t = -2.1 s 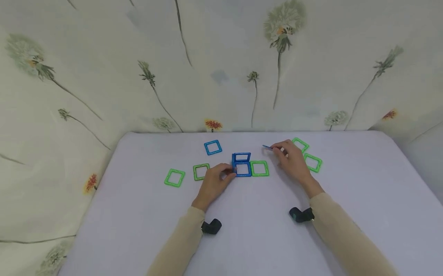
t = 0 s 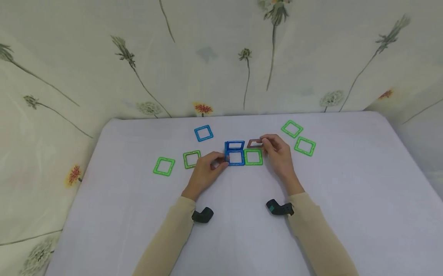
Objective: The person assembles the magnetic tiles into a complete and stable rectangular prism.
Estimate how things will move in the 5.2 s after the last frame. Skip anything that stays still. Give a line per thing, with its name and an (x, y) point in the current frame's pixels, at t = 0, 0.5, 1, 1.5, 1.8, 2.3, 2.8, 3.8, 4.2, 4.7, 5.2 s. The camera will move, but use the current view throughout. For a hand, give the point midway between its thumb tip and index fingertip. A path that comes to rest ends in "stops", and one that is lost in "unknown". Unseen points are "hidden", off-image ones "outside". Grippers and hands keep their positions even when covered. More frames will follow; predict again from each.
right hand: (269, 139) (266, 140) (264, 140) (263, 140) (263, 140) (266, 137) (284, 134) (312, 134) (316, 138) (308, 141) (305, 143)

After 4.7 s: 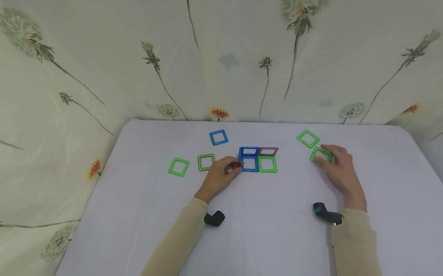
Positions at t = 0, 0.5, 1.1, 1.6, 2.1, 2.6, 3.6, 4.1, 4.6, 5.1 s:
green square magnetic tile: (321, 156) (321, 158) (322, 156) (318, 151) (310, 153) (299, 158) (288, 161) (286, 161) (283, 161) (281, 162)
right hand: (324, 151) (321, 153) (325, 151) (323, 150) (312, 153) (305, 155) (293, 159) (290, 159) stops

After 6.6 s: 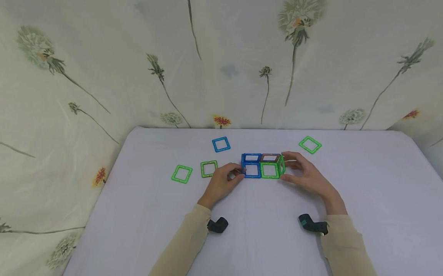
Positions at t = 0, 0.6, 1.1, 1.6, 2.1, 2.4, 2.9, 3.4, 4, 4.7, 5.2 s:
green square magnetic tile: (311, 145) (311, 145) (311, 145) (310, 144) (308, 148) (306, 151) (304, 157) (304, 155) (312, 151) (309, 148) (307, 145)
right hand: (287, 164) (292, 163) (305, 156) (307, 155) (307, 156) (308, 158) (309, 160) (310, 158) (324, 149) (324, 146) (321, 142)

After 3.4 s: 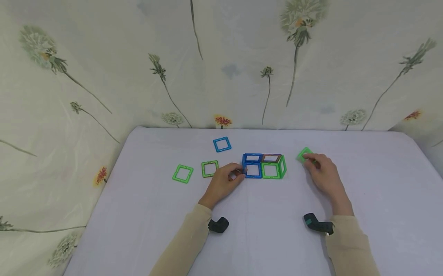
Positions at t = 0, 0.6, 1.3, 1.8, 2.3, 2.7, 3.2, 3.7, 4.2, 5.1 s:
green square magnetic tile: (305, 156) (313, 151) (310, 148) (308, 145) (303, 145) (294, 148) (284, 152) (275, 157) (270, 161) (263, 167)
right hand: (311, 158) (325, 150) (325, 146) (322, 142) (318, 143) (308, 144) (299, 150) (291, 154) (284, 158) (273, 164)

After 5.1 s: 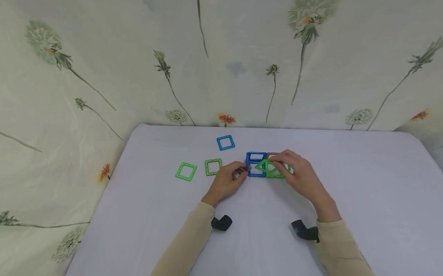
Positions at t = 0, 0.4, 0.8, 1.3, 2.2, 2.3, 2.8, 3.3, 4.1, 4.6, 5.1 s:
green square magnetic tile: (267, 166) (264, 169) (262, 171) (260, 172) stops
right hand: (278, 163) (275, 166) (273, 168) (271, 169) (268, 170) (267, 170) (265, 169) (264, 168) (265, 168) (279, 158) (304, 153)

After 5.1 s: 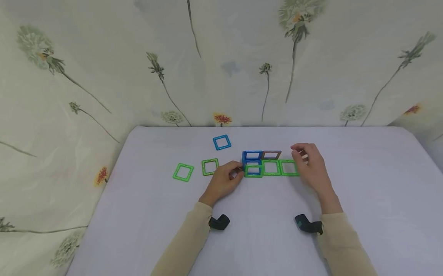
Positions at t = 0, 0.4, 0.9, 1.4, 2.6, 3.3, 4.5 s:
green square magnetic tile: (289, 168) (290, 168) (283, 162) stops
left hand: (252, 169) (252, 169) (253, 169) (253, 168) (252, 167) (248, 162) (223, 161)
right hand: (299, 150) (303, 160) (294, 155) (288, 169) stops

